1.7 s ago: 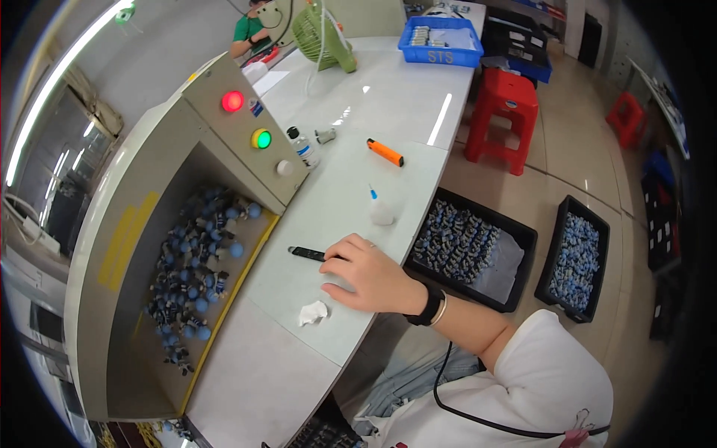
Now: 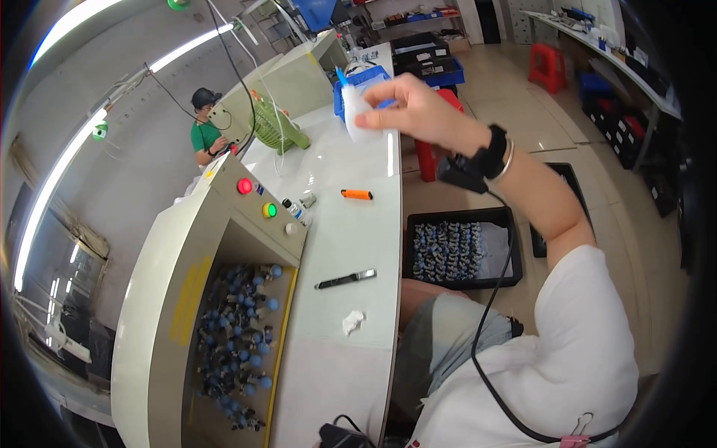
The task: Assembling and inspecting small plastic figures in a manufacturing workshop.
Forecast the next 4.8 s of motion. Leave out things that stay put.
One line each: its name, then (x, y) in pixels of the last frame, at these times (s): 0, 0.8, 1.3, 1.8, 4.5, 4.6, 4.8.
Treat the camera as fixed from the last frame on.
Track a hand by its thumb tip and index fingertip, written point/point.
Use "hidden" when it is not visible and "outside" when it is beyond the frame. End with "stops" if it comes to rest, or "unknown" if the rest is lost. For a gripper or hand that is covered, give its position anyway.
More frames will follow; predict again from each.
small white glue bottle with blue needle tip: (355, 110) (421, 127) (462, 48) (620, 184) (517, 40) (512, 39) (494, 33)
right hand: (357, 129)/(354, 124) (418, 130)/(418, 132) (462, 54)/(462, 56) (613, 190)/(617, 189) (516, 41)/(518, 41) (511, 39)/(514, 39) (493, 33)/(495, 33)

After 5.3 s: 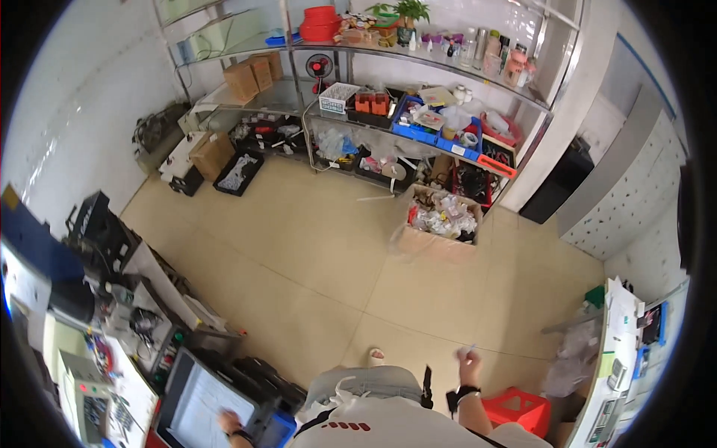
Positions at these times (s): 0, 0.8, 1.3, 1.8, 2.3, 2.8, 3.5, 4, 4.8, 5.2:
small white glue bottle with blue needle tip: (465, 353) (364, 172) (324, 123) (278, 117) (277, 121) (274, 114) (270, 116) (273, 120) (257, 76) (276, 60)
white glue bottle with blue label: hidden hidden hidden hidden hidden (314, 88) (275, 36) (273, 33) (282, 49) (282, 53)
left hand: (219, 398)/(218, 400) (302, 221)/(301, 213) (329, 127)/(328, 126) (279, 116)/(282, 119) (277, 118)/(281, 124) (274, 111)/(277, 115) (270, 114)/(273, 118) (272, 118)/(274, 122) (264, 75)/(262, 77) (284, 58)/(276, 59)
right hand: (457, 353)/(461, 355) (364, 174)/(366, 169) (327, 120)/(324, 119) (351, 116)/(355, 116) (352, 122)/(355, 122) (324, 83)/(324, 87) (284, 41)/(277, 42) (280, 39)/(274, 39) (283, 42)/(283, 46) (280, 45)/(281, 50)

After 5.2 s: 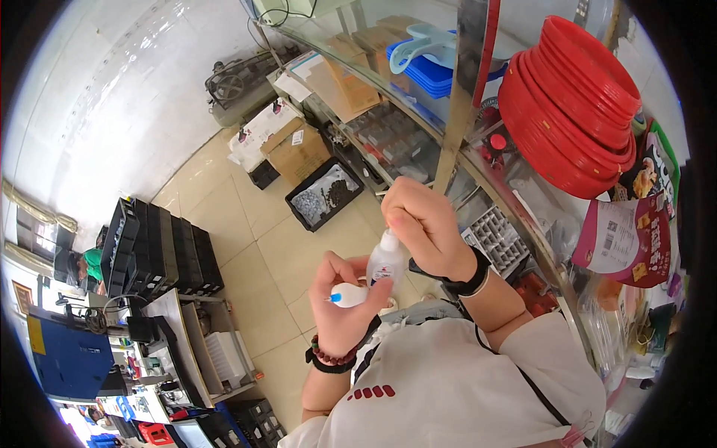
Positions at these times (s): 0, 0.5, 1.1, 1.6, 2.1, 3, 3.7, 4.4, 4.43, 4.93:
small white glue bottle with blue needle tip: (350, 296) (344, 286) (312, 283) (301, 277) (307, 269) (340, 258) (433, 253) (499, 367) (497, 365) (520, 353)
white glue bottle with blue label: (385, 262) (374, 245) (426, 223) (445, 235) (419, 258) hidden hidden hidden hidden hidden
left hand: (387, 283)/(353, 283) (382, 267)/(349, 270) (349, 268)/(326, 271) (334, 268)/(315, 269) (340, 264)/(322, 264) (367, 261)/(358, 258) (450, 263)/(445, 262) (499, 381)/(501, 374) (497, 381)/(499, 373) (515, 370)/(518, 363)
right hand: (397, 214)/(397, 225) (383, 257)/(368, 241) (436, 236)/(405, 228) (460, 241)/(425, 244) (425, 269)/(416, 259) (461, 332)/(461, 335) (493, 394)/(491, 392) (640, 363)/(650, 351) (638, 362)/(644, 357) unknown

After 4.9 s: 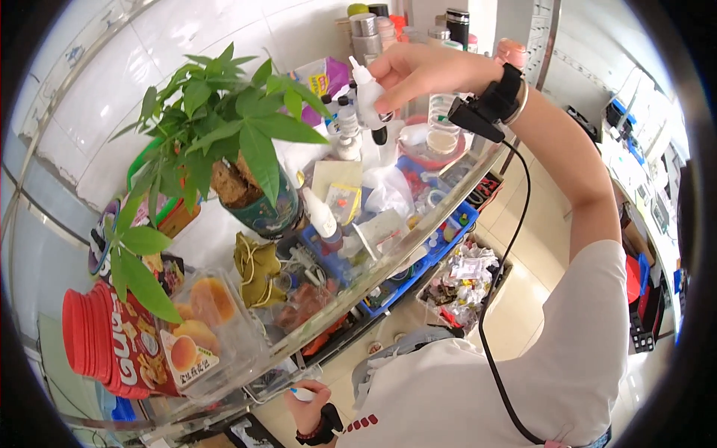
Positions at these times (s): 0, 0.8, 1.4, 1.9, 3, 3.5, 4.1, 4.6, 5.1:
small white glue bottle with blue needle tip: (304, 394) (316, 369) (316, 370) (317, 382) (324, 405) (333, 382) (381, 343) (447, 315) (475, 345)
white glue bottle with black label: (371, 101) outside outside (376, 32) hidden hidden hidden hidden hidden
white glue bottle with yellow label: (295, 174) (295, 174) hidden hidden (298, 180) (416, 73) hidden hidden hidden
left hand: (327, 391)/(320, 389) (339, 371)/(336, 371) (336, 372)/(334, 372) (338, 381)/(335, 381) (348, 402)/(342, 400) (353, 386)/(351, 382) (397, 356)/(394, 354) (461, 337)/(457, 334) (478, 362)/(473, 357)
right hand: (380, 107)/(375, 106) outside outside/(394, 5) (369, 36)/(359, 53) (292, 170)/(295, 164) (435, 47)/(439, 60) unknown

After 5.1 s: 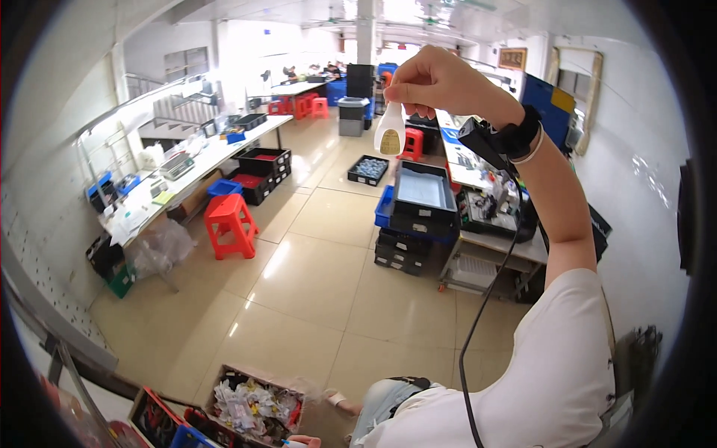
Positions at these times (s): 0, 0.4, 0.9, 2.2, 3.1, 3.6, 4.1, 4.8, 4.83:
small white glue bottle with blue needle tip: (296, 445) (310, 383) (353, 267) (372, 152) (382, 130) (343, 161) (271, 238) (161, 324) (157, 328)
white glue bottle with yellow label: (390, 132) (451, 122) (513, 132) (460, 106) (389, 131) (341, 165) (285, 254) (228, 356) (226, 356)
left hand: (311, 435)/(310, 439) (324, 372)/(321, 377) (369, 270)/(363, 274) (374, 152)/(375, 155) (381, 126)/(385, 134) (343, 155)/(340, 169) (272, 241)/(275, 246) (225, 342)/(222, 351) (223, 346)/(220, 353)
right hand: (387, 92)/(399, 106) (463, 95)/(466, 104) (519, 122)/(520, 129) (464, 101)/(464, 105) (392, 130)/(392, 135) (332, 168)/(337, 171) (271, 232)/(267, 244) (162, 318)/(164, 332) (156, 323)/(158, 336)

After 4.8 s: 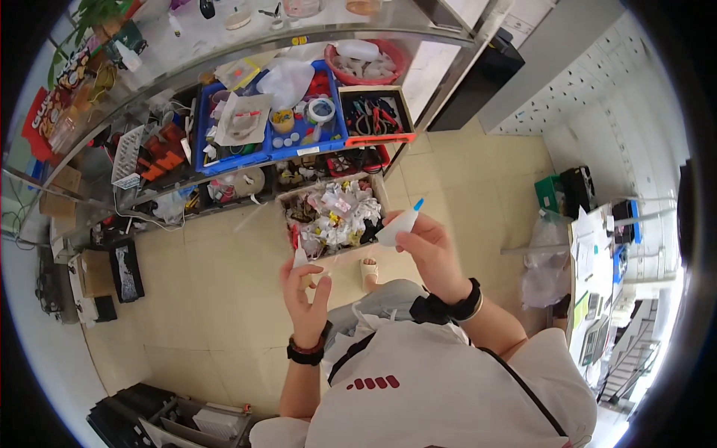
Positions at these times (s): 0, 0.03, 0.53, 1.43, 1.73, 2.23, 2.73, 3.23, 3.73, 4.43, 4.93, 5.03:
small white glue bottle with blue needle tip: (399, 227) (400, 217) (398, 163) (400, 119) (404, 177) (409, 292) (425, 336) (417, 327) (423, 332) (424, 331) (420, 326) (419, 326)
white glue bottle with yellow label: (306, 270) (308, 268) (302, 214) (408, 218) (450, 401) outside outside outside outside (542, 447) stops
left hand: (325, 282)/(316, 270) (325, 276)/(318, 265) (305, 216)/(302, 201) (429, 222)/(383, 209) (462, 390)/(436, 393) outside outside outside outside (556, 440)/outside (554, 443)/outside (552, 445)/outside
right hand: (403, 237)/(389, 222) (405, 222)/(390, 208) (400, 170)/(391, 158) (404, 122)/(396, 121) (408, 179)/(400, 180) (413, 294)/(404, 295) (430, 335)/(421, 338) (422, 327)/(408, 330) (428, 332)/(417, 334) (429, 333)/(415, 336) (425, 327)/(411, 331) (422, 327)/(410, 331)

